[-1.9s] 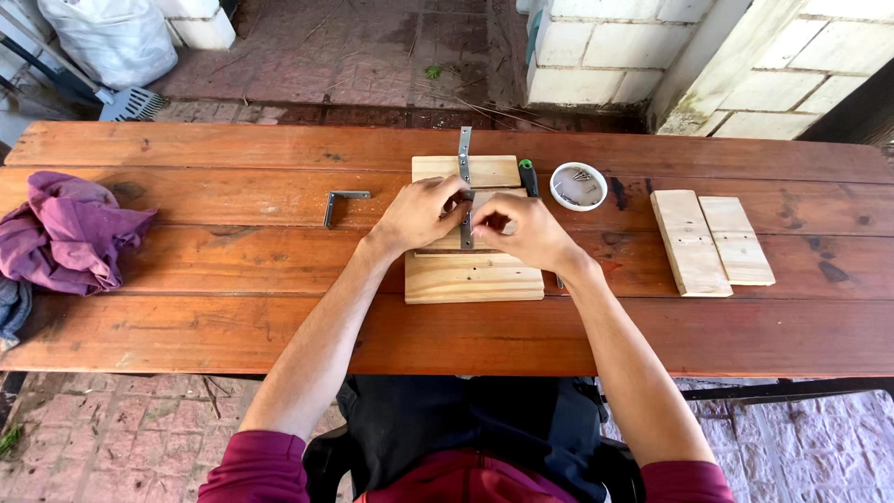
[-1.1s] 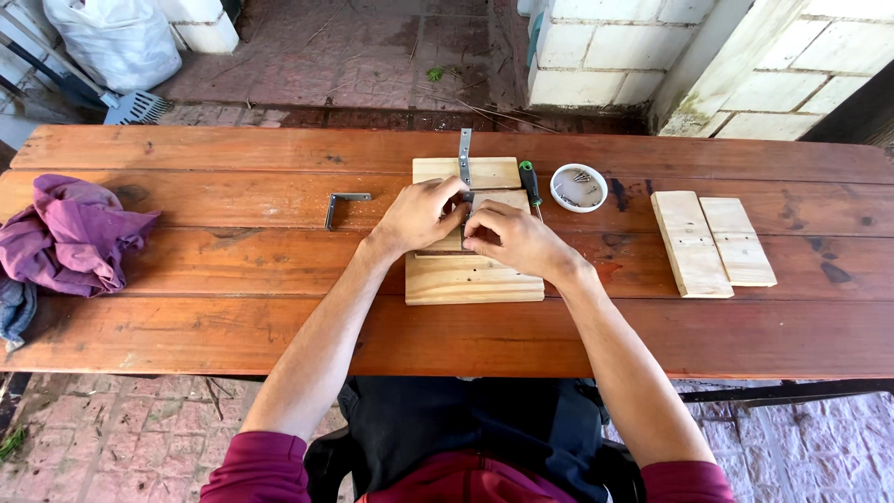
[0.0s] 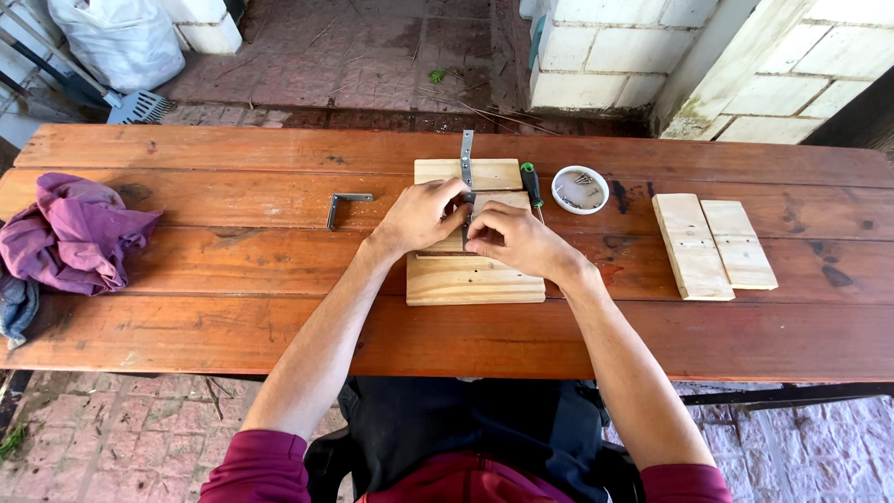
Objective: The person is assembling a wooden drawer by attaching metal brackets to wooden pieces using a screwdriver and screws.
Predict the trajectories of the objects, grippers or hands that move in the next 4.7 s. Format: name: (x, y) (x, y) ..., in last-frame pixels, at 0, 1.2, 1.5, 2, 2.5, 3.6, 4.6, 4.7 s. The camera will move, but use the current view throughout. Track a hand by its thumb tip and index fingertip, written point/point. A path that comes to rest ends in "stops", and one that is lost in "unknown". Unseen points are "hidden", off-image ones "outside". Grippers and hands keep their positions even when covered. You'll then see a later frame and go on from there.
green and black screwdriver: (534, 193) (535, 192) (535, 191) (586, 138) (510, 156) (500, 174) (482, 158) (485, 163)
metal L bracket: (468, 214) (469, 222) (468, 223) (467, 217) (466, 235) (469, 215) (472, 229) (472, 233)
left hand: (469, 208)/(463, 197) (468, 208)/(464, 198) (470, 209)/(463, 202) (458, 197)/(471, 173) (481, 222)/(485, 215) (481, 242)/(476, 243) (479, 229)/(486, 229) (480, 231)/(485, 232)
right hand: (471, 246)/(470, 236) (535, 203)/(545, 193) (530, 203)/(544, 190) (576, 157)/(574, 139) (506, 172)/(504, 141) (478, 152)/(518, 129) (511, 122)/(502, 135) (479, 128)/(520, 128)

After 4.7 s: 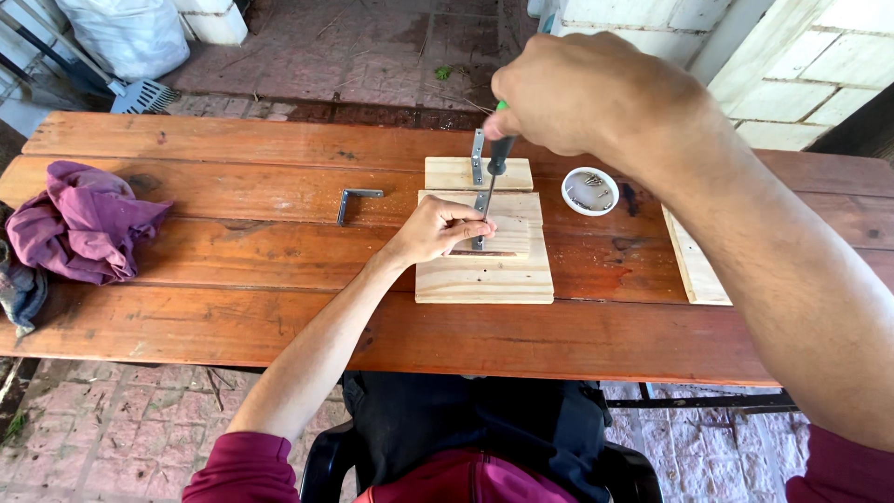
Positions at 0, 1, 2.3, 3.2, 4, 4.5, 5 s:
green and black screwdriver: (497, 161) (478, 156) (487, 179) (475, 195) (608, 207) (610, 239) (610, 239)
left hand: (487, 228)/(492, 229) (486, 219)/(495, 218) (487, 225)/(496, 227) (485, 222)/(492, 225) (447, 175)/(453, 179) (476, 207)/(479, 195) (477, 203)/(476, 199)
right hand: (493, 126)/(533, 127) (491, 141)/(485, 126) (461, 184)/(479, 137) (463, 186)/(468, 153) (601, 223)/(607, 211) (516, 193)/(516, 189) (500, 215)/(498, 210)

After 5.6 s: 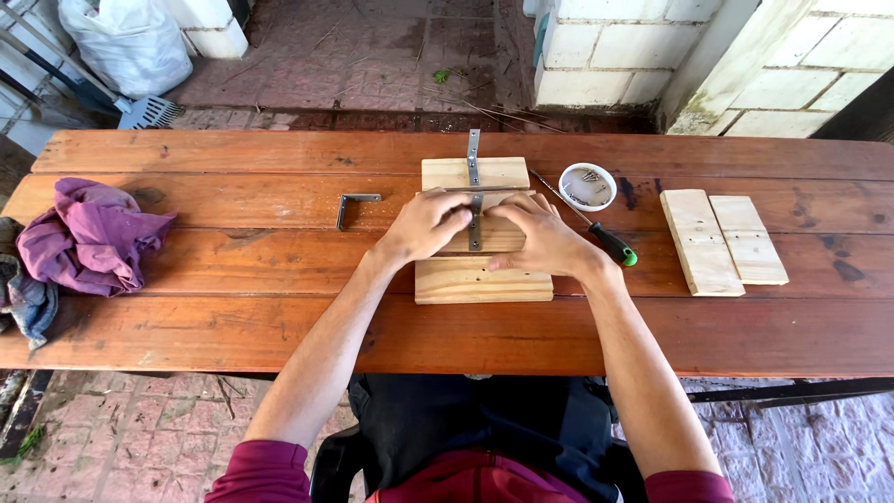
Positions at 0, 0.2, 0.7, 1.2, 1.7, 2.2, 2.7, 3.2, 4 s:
metal L bracket: (475, 222) (474, 221) (453, 180) (469, 152) stops
small wooden plank: (472, 233) (472, 232) (463, 186) (478, 166) stops
metal L bracket: (348, 198) (348, 198) (348, 198) (348, 198) (348, 198) (348, 198) (361, 202) (361, 199) (448, 212)
left hand: (469, 211)/(474, 202) (479, 267)/(472, 204) (443, 221)/(445, 170) (457, 193)/(461, 148) (467, 194)/(463, 148) (412, 198)/(412, 168) (351, 202)/(354, 197) (344, 198)/(348, 193) (440, 210)/(441, 206)
right hand: (484, 273)/(486, 215) (489, 266)/(487, 212) (500, 229)/(524, 164) (508, 215)/(520, 185) (512, 210)/(526, 179) (513, 212)/(526, 182) (510, 213)/(520, 189) stops

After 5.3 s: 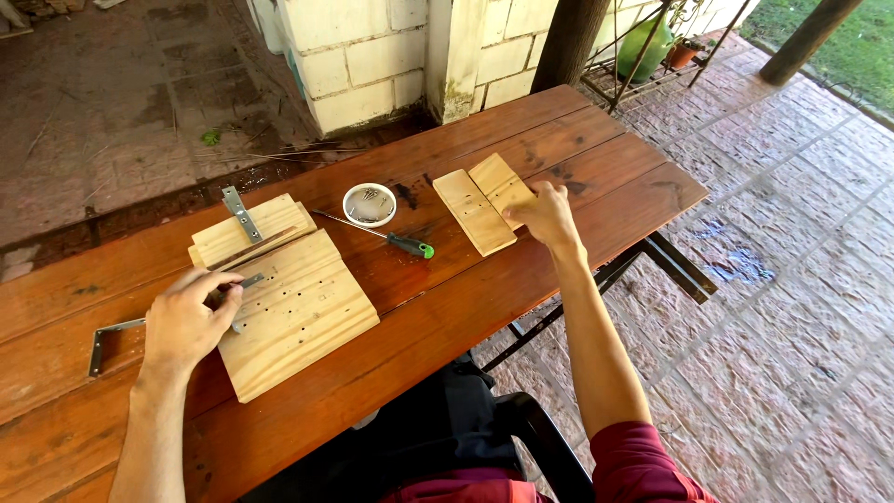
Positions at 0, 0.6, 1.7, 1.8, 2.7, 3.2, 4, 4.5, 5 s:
metal L bracket: (237, 286) (184, 268) (240, 296) (243, 295) (246, 293) (246, 290) (243, 292) stops
small wooden plank: (503, 187) (339, 243) (245, 310) (244, 312) (212, 326) stops
left hand: (236, 290)/(238, 280) (184, 265)/(172, 258) (251, 286)/(236, 267) (247, 286)/(244, 276) (249, 283)/(244, 276) (248, 283)/(244, 274) (249, 281)/(244, 272) (247, 279)/(247, 271) (238, 285)/(242, 276)
right hand: (504, 212)/(532, 188) (361, 226)/(352, 204) (282, 330)/(249, 277) (281, 331)/(251, 281) (305, 210)/(297, 198) (351, 203)/(345, 199) (258, 265)/(244, 261) (250, 292)/(243, 291) (243, 292)/(237, 288)

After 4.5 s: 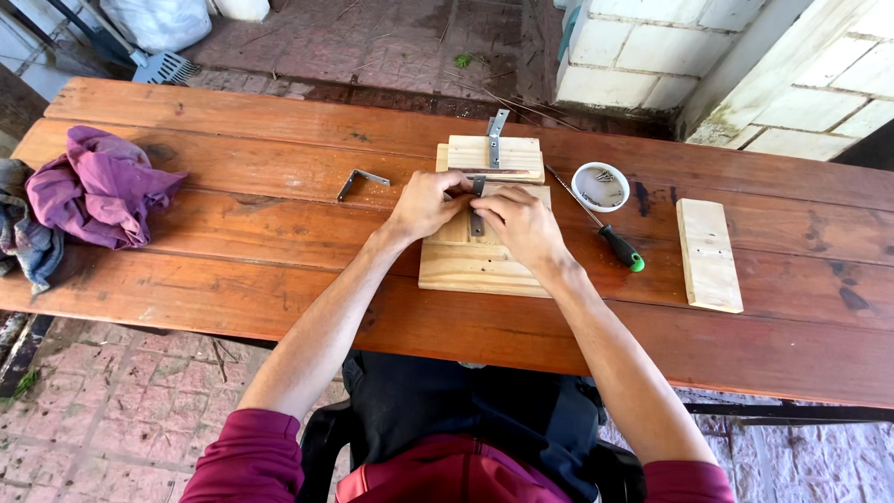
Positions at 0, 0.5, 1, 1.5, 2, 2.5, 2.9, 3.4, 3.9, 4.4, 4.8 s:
green and black screwdriver: (608, 233) (608, 233) (608, 233) (608, 233) (608, 233) (625, 213) (539, 142) (501, 124) (498, 130) (499, 140) (490, 146)
left hand: (475, 197)/(477, 190) (468, 198)/(475, 192) (475, 199)/(478, 193) (473, 201)/(477, 196) (469, 201)/(475, 196) (450, 174)/(454, 158) (482, 197)/(500, 173) (485, 193)/(487, 195) (481, 195)/(486, 204) (484, 196)/(490, 194) (486, 198)/(492, 196)
right hand: (478, 210)/(474, 205) (474, 206)/(471, 201) (470, 208)/(474, 205) (623, 171)/(623, 167) (594, 184)/(593, 183) (627, 225)/(638, 212) (525, 152)/(537, 95) (498, 115)/(511, 57) (521, 108)/(507, 66) (474, 126)/(513, 86) (454, 113)/(520, 108)

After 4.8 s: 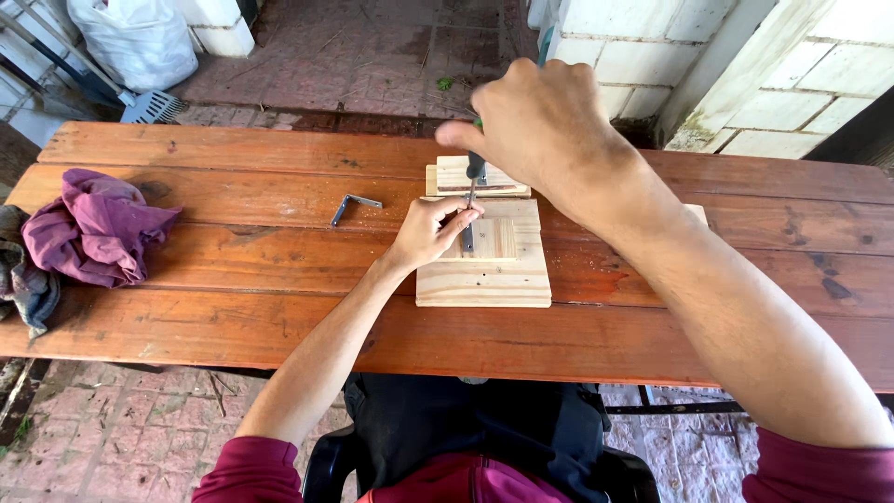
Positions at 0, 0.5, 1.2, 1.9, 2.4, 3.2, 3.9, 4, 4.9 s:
green and black screwdriver: (475, 165) (472, 161) (479, 167) (476, 166) (480, 154) (475, 178) (606, 179) (642, 198) (588, 269)
left hand: (474, 214)/(481, 211) (477, 214)/(482, 209) (478, 218)/(483, 216) (475, 218)/(480, 217) (478, 217)/(482, 219) (477, 219)/(481, 217) (459, 214)/(461, 207) (448, 199)/(445, 190) (463, 212)/(466, 200)
right hand: (438, 136)/(500, 127) (447, 131)/(505, 128) (493, 160)/(497, 150) (458, 120)/(522, 129) (476, 180)/(470, 144) (473, 175)/(497, 137) (601, 178)/(598, 168) (646, 205)/(638, 187) (570, 203)/(567, 192)

